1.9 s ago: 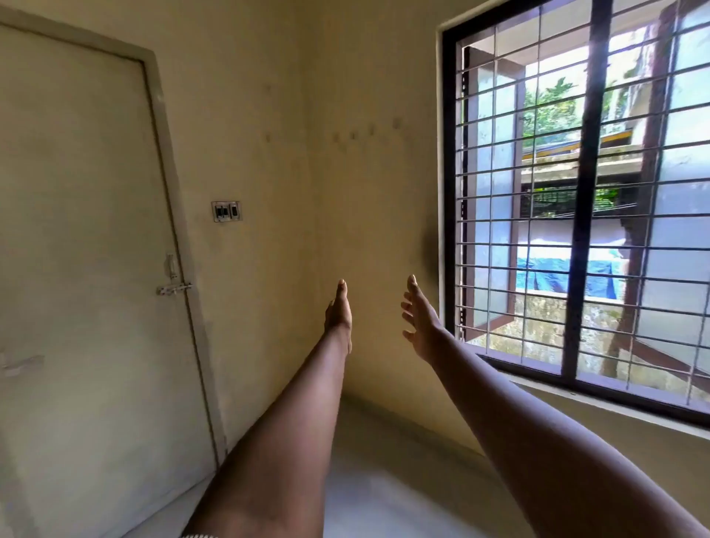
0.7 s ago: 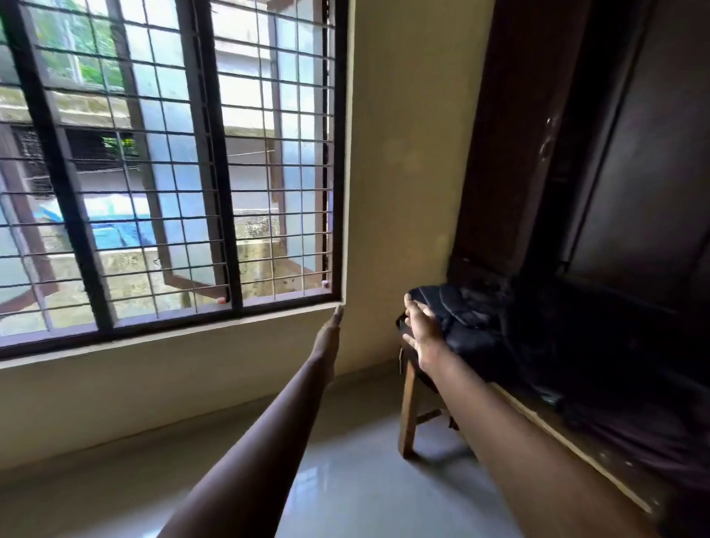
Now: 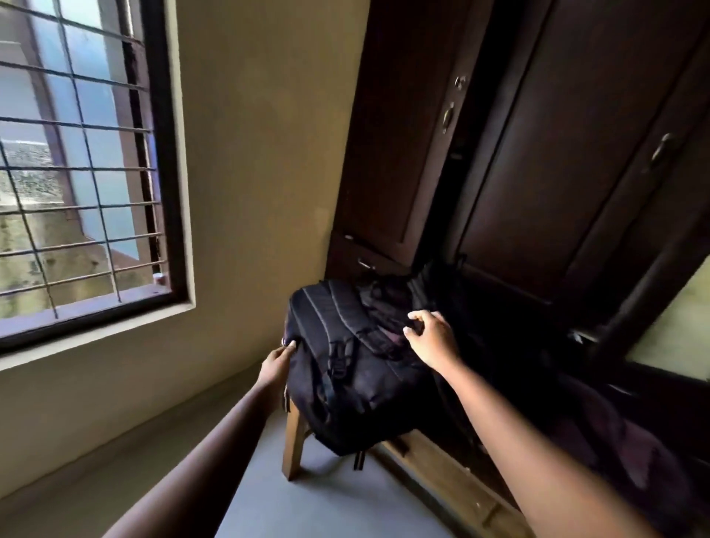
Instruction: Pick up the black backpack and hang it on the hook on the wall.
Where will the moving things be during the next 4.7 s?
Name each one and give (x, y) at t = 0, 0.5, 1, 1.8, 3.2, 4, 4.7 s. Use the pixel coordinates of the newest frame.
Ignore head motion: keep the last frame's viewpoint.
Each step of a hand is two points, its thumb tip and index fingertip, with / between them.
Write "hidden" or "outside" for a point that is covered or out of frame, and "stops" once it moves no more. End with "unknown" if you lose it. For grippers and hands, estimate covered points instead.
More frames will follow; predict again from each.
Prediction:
black backpack with green zipper: (347, 366) (352, 363) (353, 363) outside hidden hidden hidden
black Rbk backpack: (494, 355) (484, 362) (477, 373) (377, 502) hidden hidden hidden
left hand: (297, 342)/(303, 351) (321, 330)/(288, 339) (342, 324)/(332, 339) (210, 505)/(222, 500) unknown
right hand: (404, 328)/(410, 316) (410, 337)/(415, 311) (413, 351)/(408, 322) (313, 520)/(277, 466) unknown

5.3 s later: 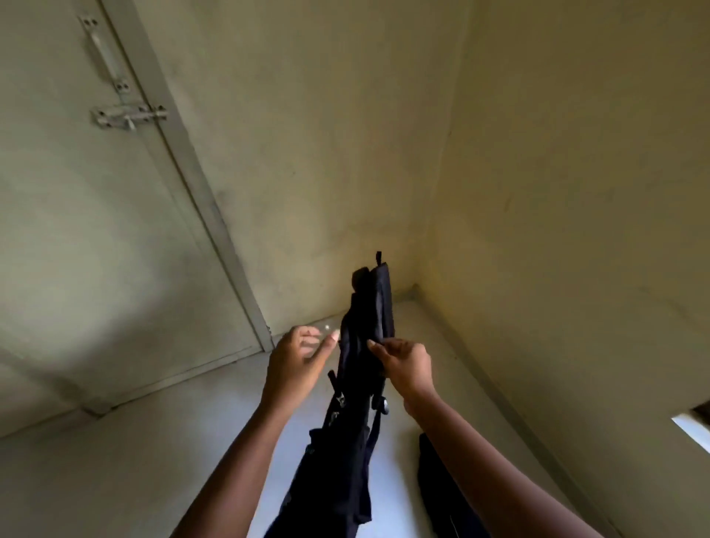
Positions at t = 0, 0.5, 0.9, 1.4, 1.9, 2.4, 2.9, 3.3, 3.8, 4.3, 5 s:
black backpack with green zipper: (349, 422) (345, 422) (308, 403) (311, 436) (377, 410) (350, 317) (369, 203) (364, 103) outside outside outside
left hand: (338, 332)/(319, 332) (325, 319)/(326, 323) (313, 353)/(313, 348) (303, 344)/(294, 322) (353, 352)/(349, 338) (359, 237)/(354, 233) (346, 128)/(350, 127) (359, 7)/(361, 11) outside outside outside
right hand: (369, 342)/(369, 356) (340, 367)/(338, 365) (353, 315)/(363, 291) (348, 324)/(382, 342) (349, 329)/(362, 342) (357, 225)/(353, 227) (358, 121)/(357, 117) (371, 13)/(369, 18) outside outside outside

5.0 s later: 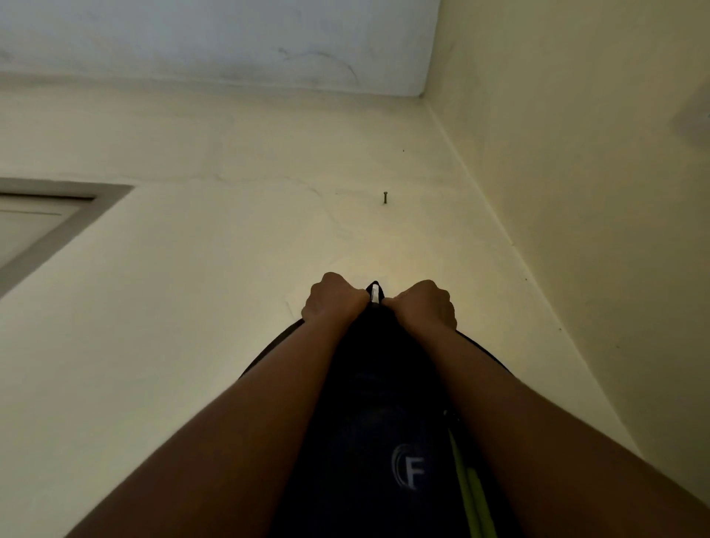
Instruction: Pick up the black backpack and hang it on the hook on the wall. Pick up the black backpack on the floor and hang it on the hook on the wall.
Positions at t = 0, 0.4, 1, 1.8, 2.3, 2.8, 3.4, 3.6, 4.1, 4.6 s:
black backpack with green zipper: (377, 438) (378, 449) (349, 485) hidden hidden hidden hidden hidden hidden hidden
left hand: (366, 295)/(351, 304) (368, 299)/(343, 300) (352, 297)/(351, 321) outside unknown
right hand: (376, 290)/(397, 307) (368, 298)/(398, 309) (380, 299)/(383, 306) unknown

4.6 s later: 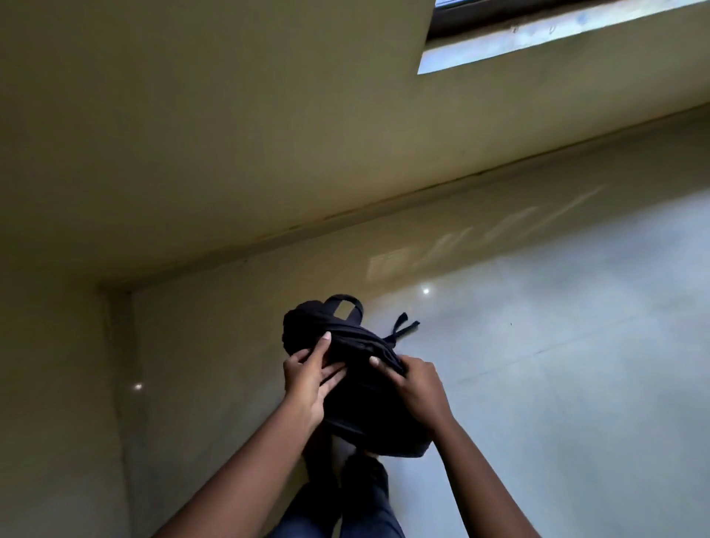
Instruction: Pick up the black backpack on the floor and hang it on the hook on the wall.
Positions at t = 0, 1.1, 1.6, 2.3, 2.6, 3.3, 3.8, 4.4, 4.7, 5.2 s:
black Rbk backpack: (361, 383) (224, 519) outside hidden hidden hidden hidden hidden hidden hidden
left hand: (332, 338)/(330, 346) (152, 514)/(176, 412) unknown
right hand: (369, 357)/(382, 382) (268, 456)/(245, 482) unknown

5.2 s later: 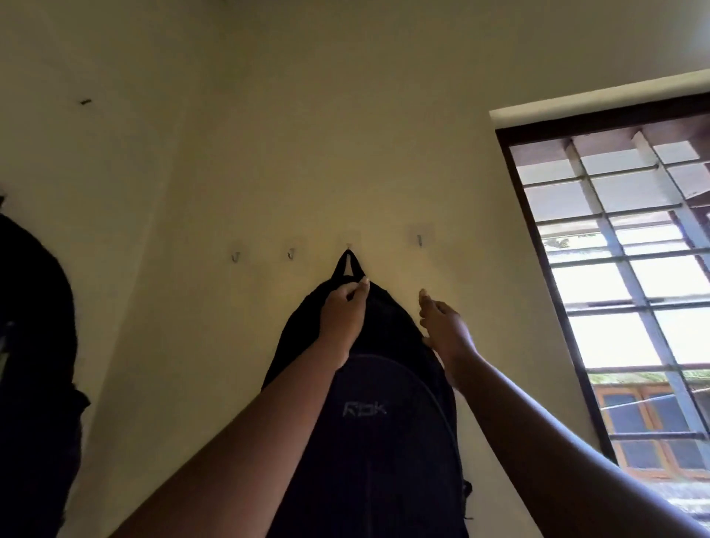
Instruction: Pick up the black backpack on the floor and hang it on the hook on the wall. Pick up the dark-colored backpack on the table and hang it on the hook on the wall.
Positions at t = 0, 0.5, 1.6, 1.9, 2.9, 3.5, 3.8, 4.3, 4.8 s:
left hand: (367, 275)/(367, 282) (416, 423)/(417, 435) unknown
right hand: (421, 289)/(413, 305) (575, 431)/(562, 440) unknown

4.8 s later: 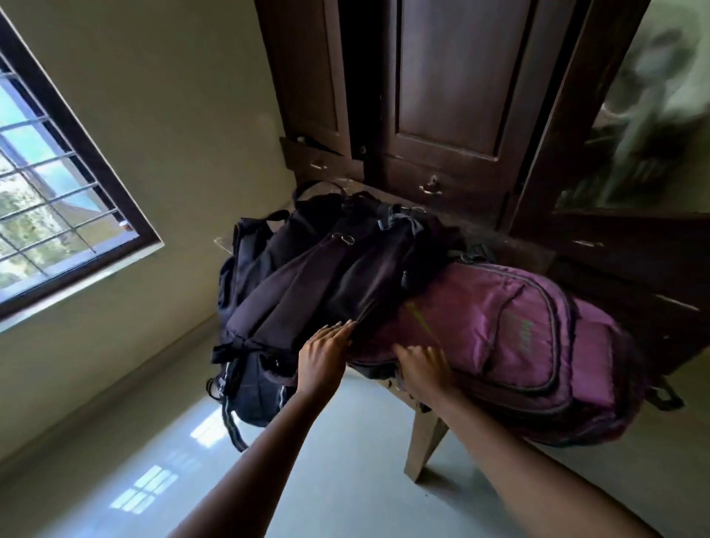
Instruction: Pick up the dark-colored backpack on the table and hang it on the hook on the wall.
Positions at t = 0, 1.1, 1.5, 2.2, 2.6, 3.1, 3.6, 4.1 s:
dark maroon and black backpack: (327, 283) outside outside outside outside outside outside hidden
pink backpack: (505, 349) outside outside outside outside outside outside outside
navy backpack with white lettering: (253, 372) (337, 414) (337, 414) hidden hidden hidden hidden hidden
left hand: (348, 352)/(357, 328) outside outside outside unknown
right hand: (397, 372)/(395, 354) outside outside outside outside outside unknown

